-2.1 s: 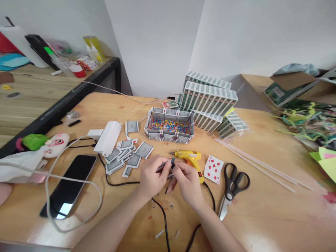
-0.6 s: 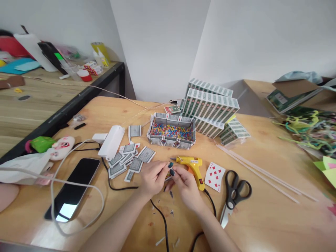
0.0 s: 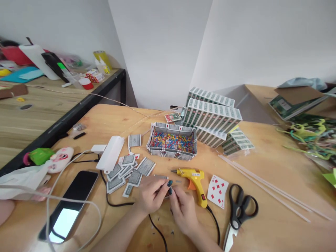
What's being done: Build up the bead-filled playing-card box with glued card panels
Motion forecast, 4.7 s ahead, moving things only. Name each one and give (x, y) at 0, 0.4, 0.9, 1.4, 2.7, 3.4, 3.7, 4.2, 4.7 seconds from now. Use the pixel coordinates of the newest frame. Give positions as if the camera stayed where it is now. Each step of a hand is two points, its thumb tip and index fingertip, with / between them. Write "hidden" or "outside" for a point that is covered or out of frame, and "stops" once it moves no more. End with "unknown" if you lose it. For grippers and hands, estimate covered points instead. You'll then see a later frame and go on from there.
folded face-card panel: (168, 190) (166, 186) (169, 187) (169, 187) (173, 179) (172, 178) (170, 181) (161, 170) (164, 171)
left hand: (168, 184)/(170, 188) (164, 181)/(168, 183) (168, 182)/(169, 187) (168, 180)/(168, 187) (169, 177)/(166, 183) (170, 178)/(169, 180) (165, 174)/(163, 179) (157, 167)/(156, 173) (159, 167)/(158, 175)
right hand: (170, 192)/(169, 203) (170, 189)/(172, 202) (171, 189)/(170, 202) (171, 188)/(171, 203) (181, 182)/(177, 183) (180, 184)/(175, 187) (180, 187)/(173, 184) (164, 205)/(161, 213) unknown

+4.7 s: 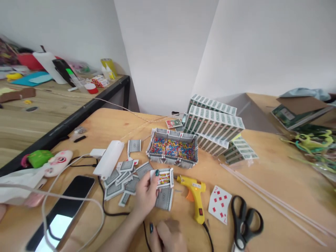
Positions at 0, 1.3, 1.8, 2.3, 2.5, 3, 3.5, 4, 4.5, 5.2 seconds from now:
folded face-card panel: (163, 178) (167, 190) (165, 194) (159, 198) (161, 199) (174, 194) (199, 204) (170, 222) (166, 201) (161, 201)
left hand: (158, 174)/(156, 182) (161, 183)/(166, 179) (159, 185)/(163, 184) unknown

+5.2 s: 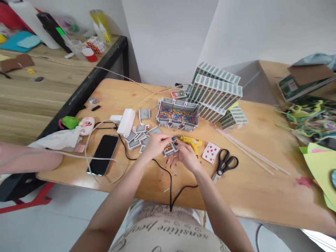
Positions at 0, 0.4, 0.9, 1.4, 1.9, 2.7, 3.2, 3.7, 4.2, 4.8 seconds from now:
folded face-card panel: (170, 148) (171, 147) (175, 147) (179, 148) (173, 148) (171, 149) (173, 155) (173, 160) (173, 151) (167, 143)
left hand: (173, 139)/(174, 145) (174, 139)/(177, 140) (176, 139)/(177, 142) (178, 142)/(180, 144) (172, 142)/(175, 143) (170, 145)/(173, 145) (172, 151)/(176, 149) (169, 155)/(175, 154) (172, 145)/(174, 143) (169, 135)/(170, 126)
right hand: (174, 147)/(170, 148) (175, 147)/(171, 146) (180, 146)/(177, 145) (183, 148)/(180, 146) (178, 145)/(172, 144) (177, 148)/(172, 147) (177, 151)/(175, 152) (179, 156)/(176, 157) (179, 145)/(179, 147) (173, 143)/(171, 143)

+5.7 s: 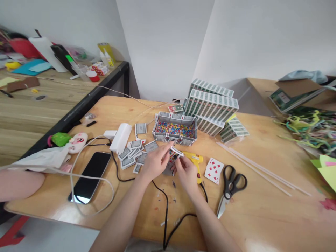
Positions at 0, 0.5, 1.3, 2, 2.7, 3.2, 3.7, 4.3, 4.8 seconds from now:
folded face-card panel: (175, 155) (172, 161) (175, 163) (188, 158) (182, 161) (179, 160) (178, 160) (182, 159) (183, 157)
left hand: (168, 154)/(175, 144) (169, 152)/(175, 151) (167, 153)/(175, 153) (164, 149)/(166, 145) (179, 171)/(179, 167) (176, 167)/(175, 168) (175, 166)/(178, 166) (179, 169)/(179, 170) (175, 163)/(173, 168)
right hand: (176, 157)/(174, 162) (178, 161)/(173, 159) (178, 161)/(173, 156) (192, 157)/(189, 156) (188, 158)/(189, 152) (184, 158)/(183, 153) (179, 160)/(178, 155) (181, 161)/(185, 156) (178, 166)/(190, 156)

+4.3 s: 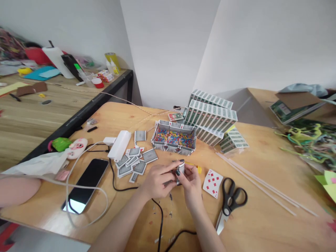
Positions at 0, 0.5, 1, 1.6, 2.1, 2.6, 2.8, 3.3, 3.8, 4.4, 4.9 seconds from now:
folded face-card panel: (180, 171) (181, 169) (181, 173) (181, 173) (178, 169) (178, 169) (179, 170) (177, 168) (180, 173) (175, 183) (176, 177)
left hand: (176, 181)/(176, 183) (172, 176)/(170, 180) (173, 183)/(168, 172) (179, 185)/(180, 163) (174, 175)/(176, 159) (174, 175)/(177, 160) (175, 176)/(178, 161) (174, 175)/(177, 162) (178, 173)/(179, 172) (174, 169)/(170, 181) (176, 169)/(174, 176)
right hand: (178, 173)/(183, 167) (175, 178)/(188, 168) (175, 180)/(186, 163) (183, 186)/(186, 163) (182, 171)/(177, 167) (184, 171)/(179, 179) (186, 172)/(179, 171) (181, 176)/(179, 166) unknown

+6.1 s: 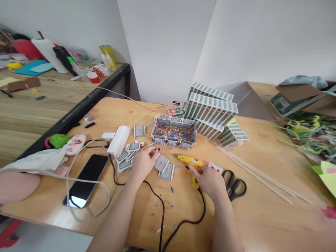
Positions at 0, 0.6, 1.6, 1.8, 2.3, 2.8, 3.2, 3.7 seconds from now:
gray-backed card panel: (148, 147) (151, 150) (153, 154) (154, 155) (152, 156) (156, 157) stops
left hand: (156, 151)/(157, 151) (147, 148)/(146, 141) (158, 157)/(152, 146) (151, 150)/(148, 145) (129, 147)/(130, 149) (160, 160)/(155, 151) (139, 138)/(140, 129) (141, 139)/(141, 124)
right hand: (190, 167)/(199, 181) (190, 173)/(198, 178) (199, 162)/(202, 173) (217, 160)/(213, 163) (214, 170)/(215, 163) (208, 159)/(207, 159) (203, 159)/(202, 159) (204, 160)/(202, 159)

